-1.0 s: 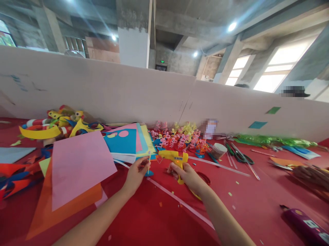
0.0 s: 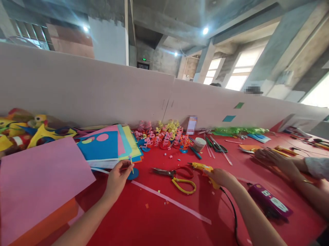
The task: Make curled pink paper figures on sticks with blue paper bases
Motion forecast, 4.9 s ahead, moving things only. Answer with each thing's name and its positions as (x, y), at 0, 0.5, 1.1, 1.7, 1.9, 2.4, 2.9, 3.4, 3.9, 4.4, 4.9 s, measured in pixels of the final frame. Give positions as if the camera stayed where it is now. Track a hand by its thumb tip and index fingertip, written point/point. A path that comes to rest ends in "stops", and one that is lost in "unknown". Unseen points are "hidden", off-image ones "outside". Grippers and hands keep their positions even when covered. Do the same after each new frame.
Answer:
stick with round blue paper base: (133, 169) (131, 170) (134, 170) (134, 170) (134, 171) (137, 172) (141, 178) stops
long pink paper strip: (170, 200) (170, 200) (170, 200) (161, 188) (158, 184) (151, 176) (154, 173) (151, 170) (167, 197) (146, 171) (144, 169)
left hand: (133, 164)/(132, 165) (132, 165)/(131, 166) (135, 165)/(135, 165) (136, 166)/(135, 165) (135, 166)/(135, 166) (138, 168)/(137, 168) (144, 174)/(142, 173) stops
right hand: (207, 171)/(212, 175) (138, 185)/(138, 186) (143, 187)/(141, 190) (140, 186)/(141, 188) (144, 188)/(140, 192) (146, 173)/(145, 174) (149, 165)/(146, 166) (146, 167)/(144, 166) (145, 169)/(144, 168) (140, 170)/(144, 169) (143, 169)/(144, 169)

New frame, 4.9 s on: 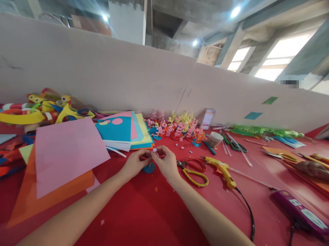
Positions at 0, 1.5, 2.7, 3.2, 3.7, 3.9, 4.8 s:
stick with round blue paper base: (150, 163) (148, 155) (154, 160) (153, 159) stops
long pink paper strip: (155, 152) (178, 185) (158, 151) (162, 155) (153, 143) (155, 150) (146, 149)
left hand: (155, 159)/(154, 158) (150, 153)/(149, 153) (154, 161)/(156, 159) (153, 158)/(154, 157) stops
right hand: (154, 153)/(154, 153) (173, 171)/(167, 170) (164, 148)/(163, 143) (171, 158)/(165, 155) (167, 152)/(161, 135) (164, 149)/(155, 136) (157, 149)/(154, 150)

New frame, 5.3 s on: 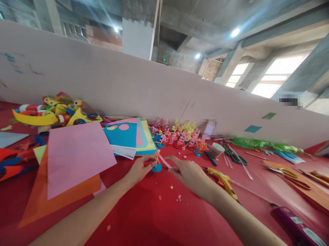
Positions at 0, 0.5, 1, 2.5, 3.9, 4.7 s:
stick with round blue paper base: (157, 163) (157, 163) (157, 163) (162, 169) (158, 162) (156, 159)
long pink paper strip: (166, 163) (155, 181) (155, 176) (165, 163) (164, 159) (167, 161)
left hand: (157, 161)/(158, 161) (157, 162)/(157, 161) (157, 162)/(158, 162) (163, 169)/(162, 167) (158, 162)/(159, 158) (156, 159)/(155, 156)
right hand: (171, 170)/(166, 161) (166, 178)/(163, 170) (167, 186)/(159, 186) (163, 154)/(160, 154) (173, 163)/(171, 165) (217, 176)/(223, 183)

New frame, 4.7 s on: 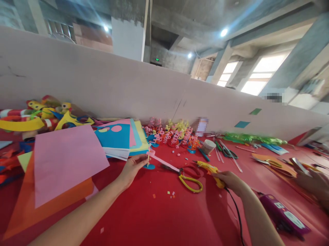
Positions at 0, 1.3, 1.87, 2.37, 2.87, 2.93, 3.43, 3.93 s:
yellow hot glue gun: (212, 172) (170, 164) (166, 161) (167, 161) (167, 161) (167, 161) (210, 162) (211, 170)
long pink paper strip: (160, 161) (152, 155) (150, 153) (151, 153) (151, 153) (151, 153) (161, 161) (161, 161)
right hand: (209, 172)/(215, 178) (167, 172)/(166, 169) (165, 167)/(163, 165) (165, 167)/(163, 165) (165, 167)/(164, 167) (165, 168)/(164, 168) (203, 165)/(207, 174) (206, 167)/(210, 172)

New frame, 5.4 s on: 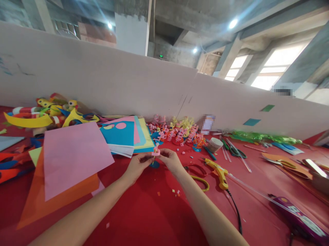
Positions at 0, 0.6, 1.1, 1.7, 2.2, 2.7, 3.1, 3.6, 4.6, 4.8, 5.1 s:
yellow hot glue gun: (219, 171) (219, 171) (219, 171) (219, 171) (219, 171) (219, 171) (219, 171) (219, 171) (211, 156) (194, 156) (178, 159)
stick with round blue paper base: (155, 159) (154, 157) (155, 162) (159, 167) (159, 164) (158, 163) (158, 162) (158, 161) (154, 156) stops
long pink paper strip: (156, 153) (161, 158) (164, 175) (163, 165) (163, 159) (159, 158) (157, 157) (160, 158) (156, 154) (156, 154) (151, 151)
left hand: (155, 158)/(156, 154) (154, 157)/(153, 157) (155, 161)/(155, 160) (160, 167)/(163, 166) (159, 164)/(160, 163) (159, 164)/(160, 162) (159, 163)/(161, 160) (159, 163)/(158, 162) (154, 156)/(154, 154) stops
right hand: (155, 155)/(156, 154) (169, 164)/(169, 162) (172, 178)/(165, 183) (158, 154)/(156, 150) (163, 161)/(163, 160) (162, 161)/(160, 161) (160, 161)/(159, 161) (183, 153)/(183, 156) (205, 162)/(207, 163) (185, 164)/(184, 166) (171, 166)/(167, 159)

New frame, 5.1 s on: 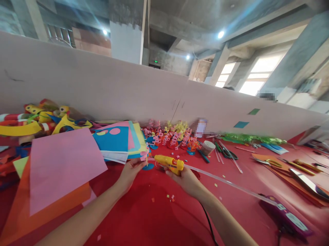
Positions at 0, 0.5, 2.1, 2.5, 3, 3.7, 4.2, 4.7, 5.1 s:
yellow hot glue gun: (172, 164) (166, 164) (166, 164) (166, 163) (203, 158) (209, 171) stops
right hand: (166, 172)/(161, 165) (162, 172)/(159, 165) (164, 171)/(162, 166) (165, 170)/(163, 165) (195, 161)/(198, 170) (178, 159)/(178, 160) (151, 163)/(151, 163) stops

